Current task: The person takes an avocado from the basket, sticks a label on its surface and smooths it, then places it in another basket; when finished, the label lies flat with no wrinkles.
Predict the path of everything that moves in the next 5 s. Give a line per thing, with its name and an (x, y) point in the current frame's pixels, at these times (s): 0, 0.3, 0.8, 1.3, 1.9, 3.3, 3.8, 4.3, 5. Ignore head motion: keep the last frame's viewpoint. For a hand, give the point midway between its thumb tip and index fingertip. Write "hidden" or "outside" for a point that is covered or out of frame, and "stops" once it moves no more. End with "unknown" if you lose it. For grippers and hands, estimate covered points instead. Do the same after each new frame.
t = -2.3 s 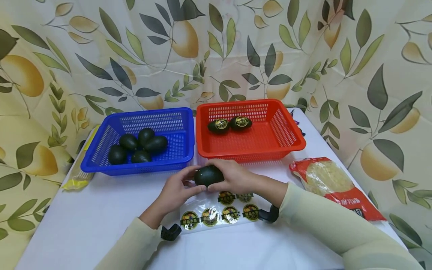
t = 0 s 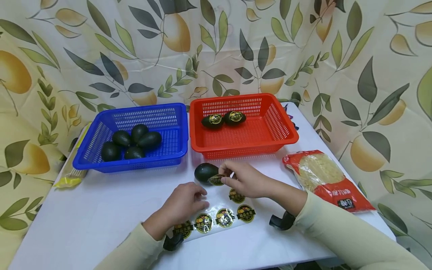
dark green avocado: (207, 173) (207, 173) (207, 173) (207, 174) (209, 173) (206, 175) (234, 144) (246, 103) (252, 116)
round black and gold label: (217, 179) (211, 176) (207, 170) (205, 171) (207, 168) (205, 172) (235, 144) (247, 103) (250, 117)
left hand: (217, 198) (214, 177) (210, 172) (207, 174) (209, 168) (209, 174) (216, 159) (215, 152) (215, 151)
right hand: (229, 179) (222, 174) (221, 171) (219, 172) (222, 167) (209, 174) (236, 148) (251, 106) (258, 117)

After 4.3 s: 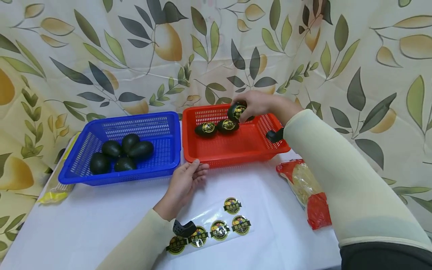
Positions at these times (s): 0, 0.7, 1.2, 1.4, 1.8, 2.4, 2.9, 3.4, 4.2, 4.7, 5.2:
dark green avocado: (239, 112) (246, 124) stops
dark green avocado: (141, 150) (141, 150) (141, 150) (141, 150) (141, 150) (137, 148) (138, 140) (149, 130) (198, 184) (200, 188) (201, 186)
round black and gold label: (240, 112) (244, 124) stops
left hand: (209, 162) (209, 161) (204, 167) (187, 169) (175, 165) (174, 165) (175, 165) (176, 165) (188, 179) (207, 187) (205, 187)
right hand: (244, 115) (251, 124) (246, 119) (214, 119) (147, 136) (145, 147) (141, 141) (157, 133) (204, 184) (221, 185) (237, 206)

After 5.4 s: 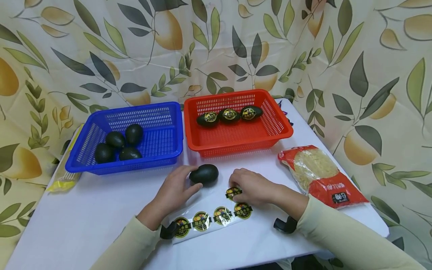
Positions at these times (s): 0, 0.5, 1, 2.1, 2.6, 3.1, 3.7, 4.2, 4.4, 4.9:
round black and gold label: (234, 193) (233, 196) (231, 199) (205, 170) stops
clear label backing sheet: (211, 210) (211, 210) (209, 213) (206, 218) stops
left hand: (208, 177) (209, 178) (222, 206) (206, 167) (207, 169) (212, 171) (210, 172) (216, 171) (212, 173) (211, 172)
right hand: (240, 194) (241, 191) (239, 195) (218, 168) (218, 170) (212, 171) (212, 170) (216, 171) (217, 173) (219, 175)

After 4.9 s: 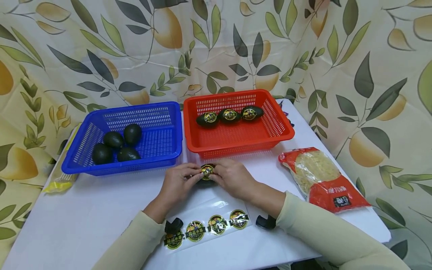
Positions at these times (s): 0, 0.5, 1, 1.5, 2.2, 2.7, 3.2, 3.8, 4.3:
dark green avocado: (207, 175) (206, 175) (219, 159) (204, 109) (208, 130) stops
dark green avocado: (128, 155) (128, 155) (128, 155) (128, 155) (128, 155) (128, 155) (128, 155) (126, 154) (124, 146)
round black and gold label: (207, 172) (207, 174) (221, 156) (205, 105) (205, 127) stops
left hand: (210, 173) (209, 171) (210, 157) (209, 152) (207, 152) (205, 154) (171, 158) stops
right hand: (218, 177) (212, 176) (224, 162) (212, 112) (215, 132) (215, 133) (151, 123) (129, 151) (124, 148)

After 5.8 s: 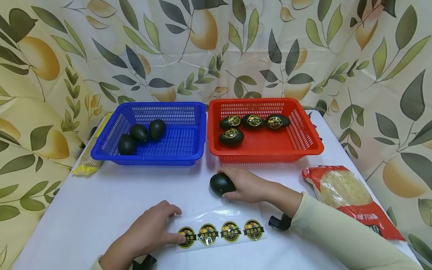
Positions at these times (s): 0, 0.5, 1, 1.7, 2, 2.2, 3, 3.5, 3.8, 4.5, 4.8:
round black and gold label: (186, 238) (187, 239) (185, 240) (197, 212) (199, 212) (198, 214) (216, 200) (216, 190) (222, 176) stops
clear label backing sheet: (219, 225) (220, 224) (218, 224) (227, 205) (228, 206) (228, 206) (223, 210) (228, 207) stops
left hand: (193, 226) (196, 237) (193, 225) (202, 210) (205, 211) (205, 212) (204, 221) (221, 195) (225, 178) stops
right hand: (227, 186) (225, 183) (226, 180) (204, 212) (205, 212) (207, 211) (227, 197) (227, 188) (235, 176) stops

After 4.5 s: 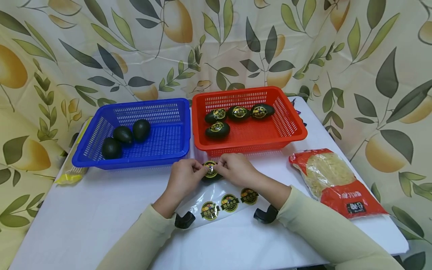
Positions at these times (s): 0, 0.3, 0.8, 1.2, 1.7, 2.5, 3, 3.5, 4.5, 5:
dark green avocado: (211, 173) (210, 173) (211, 174) (211, 174) (211, 172) (211, 174) (233, 155) (239, 108) (242, 129) (241, 128)
round black and gold label: (210, 169) (210, 170) (210, 170) (211, 170) (211, 171) (211, 173) (234, 154) (241, 105) (240, 127) (241, 126)
left hand: (214, 171) (212, 173) (216, 169) (218, 167) (215, 172) (212, 172) (217, 156) (216, 150) (215, 152) (204, 160)
right hand: (225, 170) (226, 170) (219, 170) (217, 169) (220, 172) (212, 174) (236, 156) (244, 108) (246, 128) (219, 119)

